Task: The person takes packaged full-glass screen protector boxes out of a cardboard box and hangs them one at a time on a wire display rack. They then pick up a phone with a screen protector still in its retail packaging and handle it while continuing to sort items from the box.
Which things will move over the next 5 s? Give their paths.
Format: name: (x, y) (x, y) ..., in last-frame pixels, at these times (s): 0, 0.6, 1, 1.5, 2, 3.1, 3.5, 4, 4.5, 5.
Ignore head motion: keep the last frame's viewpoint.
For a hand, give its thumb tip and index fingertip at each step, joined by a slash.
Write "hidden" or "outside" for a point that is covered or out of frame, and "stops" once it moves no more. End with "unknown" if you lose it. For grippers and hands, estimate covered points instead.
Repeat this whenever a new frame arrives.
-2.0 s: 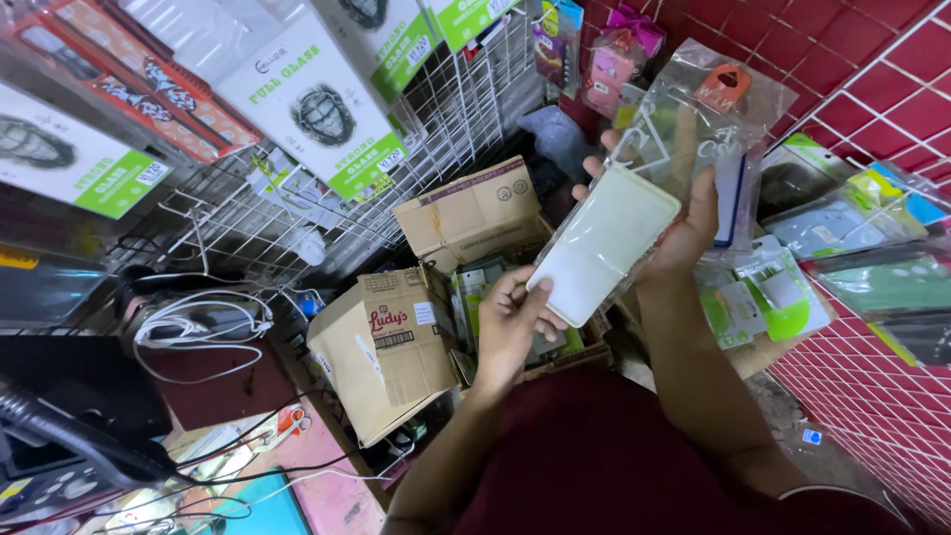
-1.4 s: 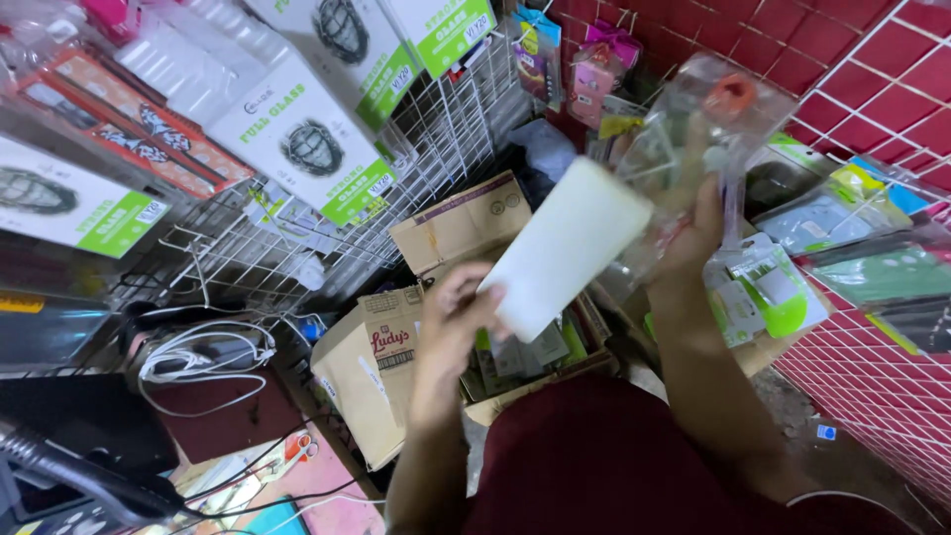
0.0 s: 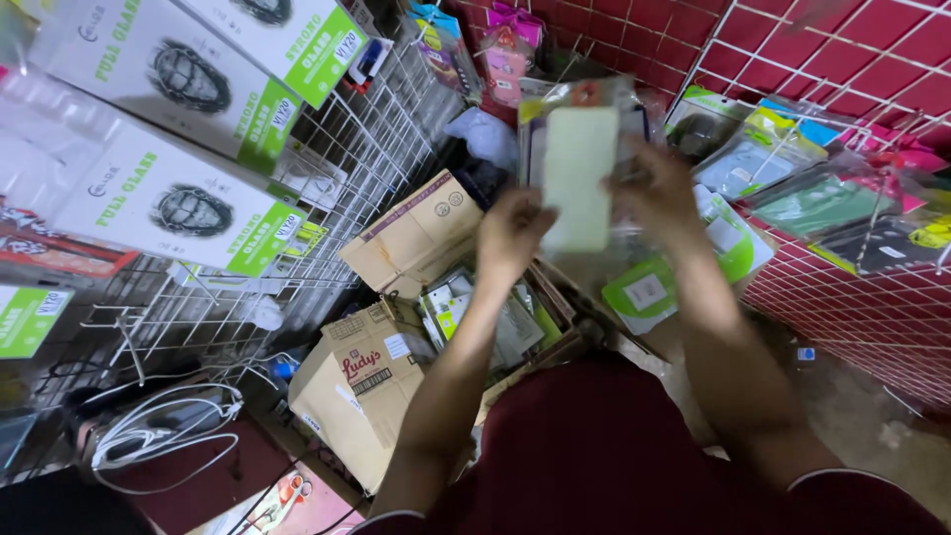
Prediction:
pale green phone case: (580, 178) (616, 153) (603, 180) stops
clear plastic sleeve with red tab: (582, 171) (619, 153) (621, 178) stops
black-rimmed phone case: hidden hidden hidden hidden hidden hidden hidden (495, 315) (464, 289) (457, 271)
plastic sleeve with holographic header: hidden hidden hidden hidden hidden hidden hidden (492, 306) (464, 277) (452, 250)
bunch of white and lime retail packets: (468, 312) (468, 312) (468, 312) (468, 312) (447, 290) (440, 298) (456, 306) (453, 306) (443, 332) (443, 332)
left hand: (553, 214)/(542, 200) (597, 170)/(580, 166) (515, 209)/(515, 195) (456, 291)/(455, 291) (522, 325)/(530, 298) (487, 329)/(490, 323) (488, 334)/(480, 336) (473, 329)/(474, 322) (457, 311)/(451, 296) (447, 300)/(437, 280)
right hand: (603, 187)/(612, 141) (637, 154)/(642, 119) (633, 149)/(641, 106) (502, 288)/(501, 274) (522, 329)/(525, 327) (537, 316)/(543, 284) (505, 316)/(505, 298) (507, 317)/(513, 309) (480, 278)/(476, 268) (483, 236)/(446, 249)

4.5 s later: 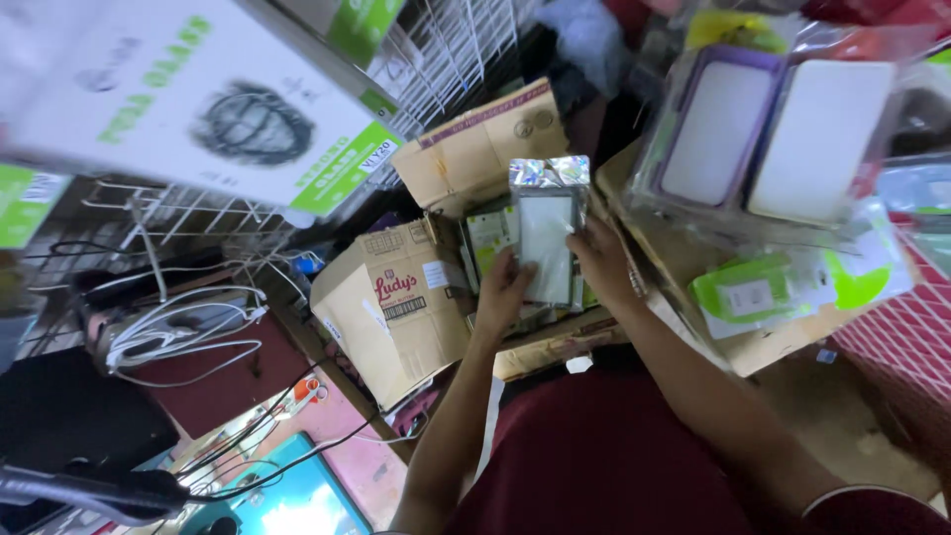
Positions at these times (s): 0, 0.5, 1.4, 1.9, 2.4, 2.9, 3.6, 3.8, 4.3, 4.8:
black-rimmed phone case: (545, 245) (583, 246) (693, 231) (735, 233) (725, 240) (721, 239) (745, 241) (746, 244) (721, 233) (727, 257)
plastic sleeve with holographic header: (548, 230) (586, 218) (713, 200) (765, 204) (755, 211) (749, 212) (778, 217) (783, 215) (747, 204) (756, 227)
left hand: (532, 269)/(526, 249) (565, 282)/(555, 250) (651, 344)/(625, 331) (675, 338)/(647, 338) (657, 347)/(664, 335) (656, 335)/(636, 338) (668, 327)/(652, 324) (666, 339)/(662, 332) (664, 335)/(673, 310) (688, 341)/(700, 321)
right hand: (569, 238)/(564, 223) (634, 211)/(571, 210) (789, 231)/(663, 153) (817, 236)/(706, 155) (696, 266)/(705, 177) (729, 250)/(701, 179) (752, 266)/(725, 181) (746, 255)/(737, 176) (735, 247)/(722, 175) (765, 258)/(704, 187)

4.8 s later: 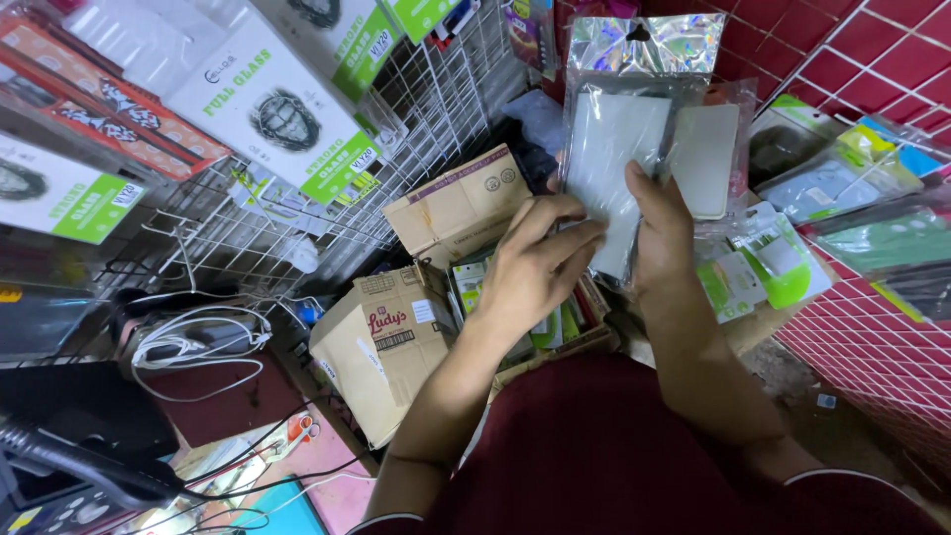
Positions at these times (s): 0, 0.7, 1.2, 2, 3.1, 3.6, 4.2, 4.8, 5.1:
black-rimmed phone case: (617, 178) (616, 177) (613, 171) (644, 140) (637, 150) (582, 221) (573, 178) (630, 197) (694, 157)
plastic sleeve with holographic header: (627, 149) (627, 147) (625, 141) (655, 123) (664, 120) (650, 129) (646, 135) (639, 174) (702, 149)
left hand: (599, 248)/(602, 225) (579, 247)/(598, 218) (581, 251)/(600, 212) (567, 303)/(578, 281) (552, 225)/(555, 228) (527, 268)/(529, 257) (510, 233)/(510, 220) (601, 222)/(591, 198) (681, 171)/(659, 162)
right hand: (634, 166)/(596, 134) (635, 163)/(598, 131) (642, 158)/(595, 126) (703, 113)/(631, 94) (718, 149)/(637, 100) (697, 140)/(670, 82) (682, 153)/(649, 113) (665, 212)/(658, 165) (735, 160)/(757, 115)

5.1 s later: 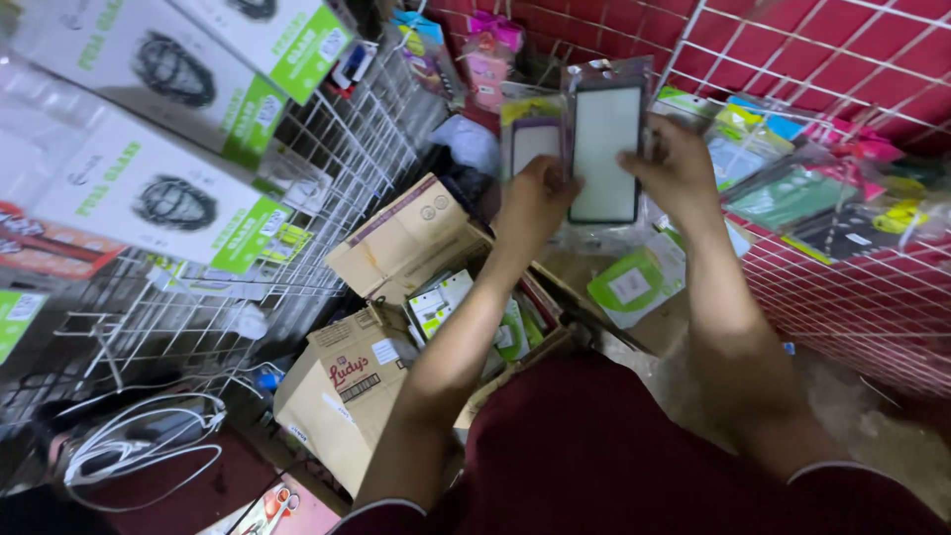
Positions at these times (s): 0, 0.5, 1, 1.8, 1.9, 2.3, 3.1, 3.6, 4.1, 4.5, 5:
black-rimmed phone case: (605, 153) (607, 144) (574, 158) stops
plastic sleeve with holographic header: (608, 146) (609, 141) (584, 150) stops
bunch of white and lime retail packets: (443, 308) (443, 308) (443, 308) (450, 308) (451, 306) (426, 301) (440, 306) (447, 298) (450, 309) (429, 302) (401, 287)
left hand: (580, 177)/(560, 172) (579, 164)/(574, 164) (500, 187)/(496, 180) (477, 347)/(471, 340) (478, 342)/(470, 333) (474, 329)/(458, 329) (471, 333)/(457, 331) (466, 338)/(447, 333) (472, 347)/(448, 345) (472, 345)/(453, 348) (432, 293)/(425, 267)
right hand: (623, 158)/(632, 113) (620, 150)/(634, 126) (600, 156)/(609, 114) (501, 349)/(507, 342) (501, 342)/(506, 330) (470, 333)/(463, 304) (499, 300)/(507, 262) (467, 270)/(464, 260) (465, 281)/(467, 279) (441, 294)/(451, 275) (442, 312)/(435, 307)

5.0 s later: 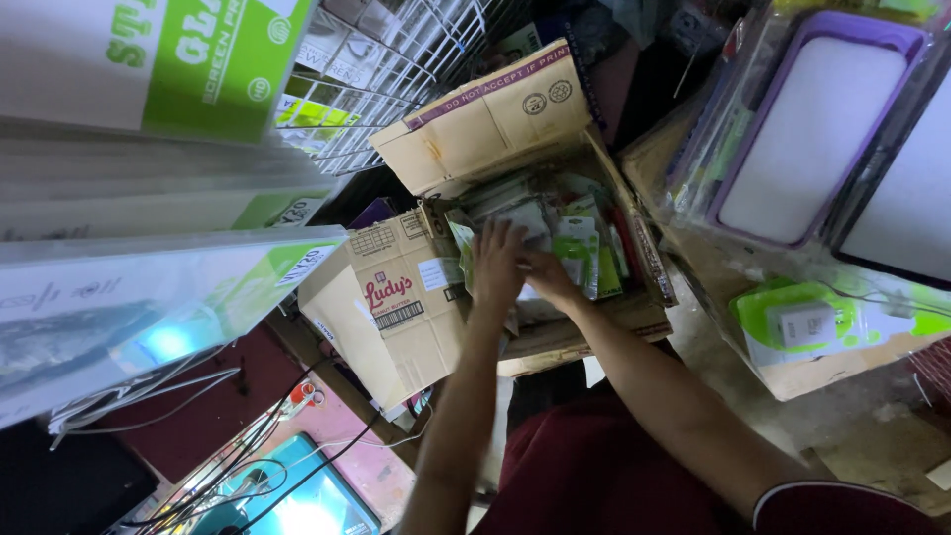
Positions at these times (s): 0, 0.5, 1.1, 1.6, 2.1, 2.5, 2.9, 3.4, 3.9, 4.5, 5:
teal-rimmed phone case: hidden hidden hidden (536, 212) (510, 254) (537, 265) (641, 292) (724, 228) (763, 267) (667, 300) (558, 352)
clear plastic sleeve with barcode: hidden hidden hidden (533, 207) (501, 245) (528, 252) (645, 261) (743, 205) (820, 231) (806, 225) (850, 195)
bunch of white and lime retail packets: (490, 267) (501, 276) (477, 242) (480, 272) (508, 410) stops
left hand: (515, 254)/(514, 218) (501, 275)/(509, 268) (503, 296)/(508, 272) (505, 283)/(516, 271) (490, 264)/(486, 274) (499, 273)/(489, 252) (585, 367)/(536, 313) (677, 499)/(707, 500) (629, 411)/(627, 373) (593, 406)/(593, 384) (489, 457)/(493, 434)
right hand: (515, 269)/(505, 256) (541, 220)/(525, 202) (504, 202)/(518, 177) (546, 255)/(572, 199) (566, 276)/(595, 233) (620, 261)/(578, 258) (744, 306)/(606, 296) (854, 275)/(700, 230) (932, 425)/(732, 281) outside/(843, 217) outside

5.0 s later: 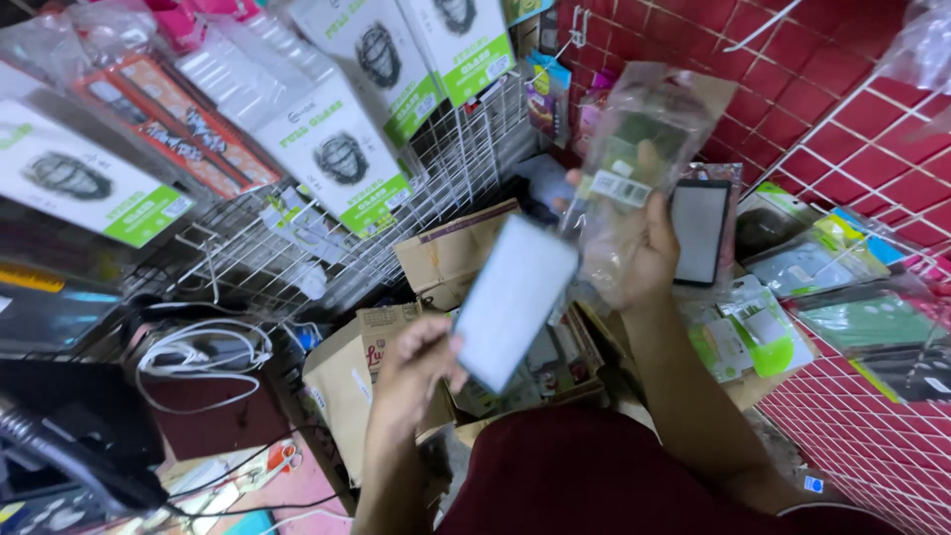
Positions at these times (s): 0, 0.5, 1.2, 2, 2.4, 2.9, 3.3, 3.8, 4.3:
teal-rimmed phone case: (513, 302) (589, 214) (653, 209) (684, 180) (694, 173) (663, 181) stops
clear plastic sleeve with barcode: (632, 175) (603, 192) (675, 206) (696, 180) (700, 170) (664, 182) stops
pale phone case in clear wrapper: (540, 332) (540, 332) (540, 332) (540, 332) (540, 332) (540, 332) (547, 342) (538, 334) (520, 308)
left hand: (460, 343)/(465, 335) (544, 267)/(530, 249) (580, 209)/(585, 203) (632, 164)/(620, 155) (598, 155)/(588, 145) (494, 281)/(493, 279) (526, 338)/(528, 335) (528, 352)/(530, 345) (478, 273)/(486, 245)
right hand: (664, 193)/(639, 144) (610, 241)/(557, 206) (729, 212)/(733, 194) (745, 197)/(764, 182) (715, 195)/(737, 166) (520, 297)/(520, 279) (549, 368)/(564, 352) (548, 347)/(555, 353) (556, 313)/(551, 295)

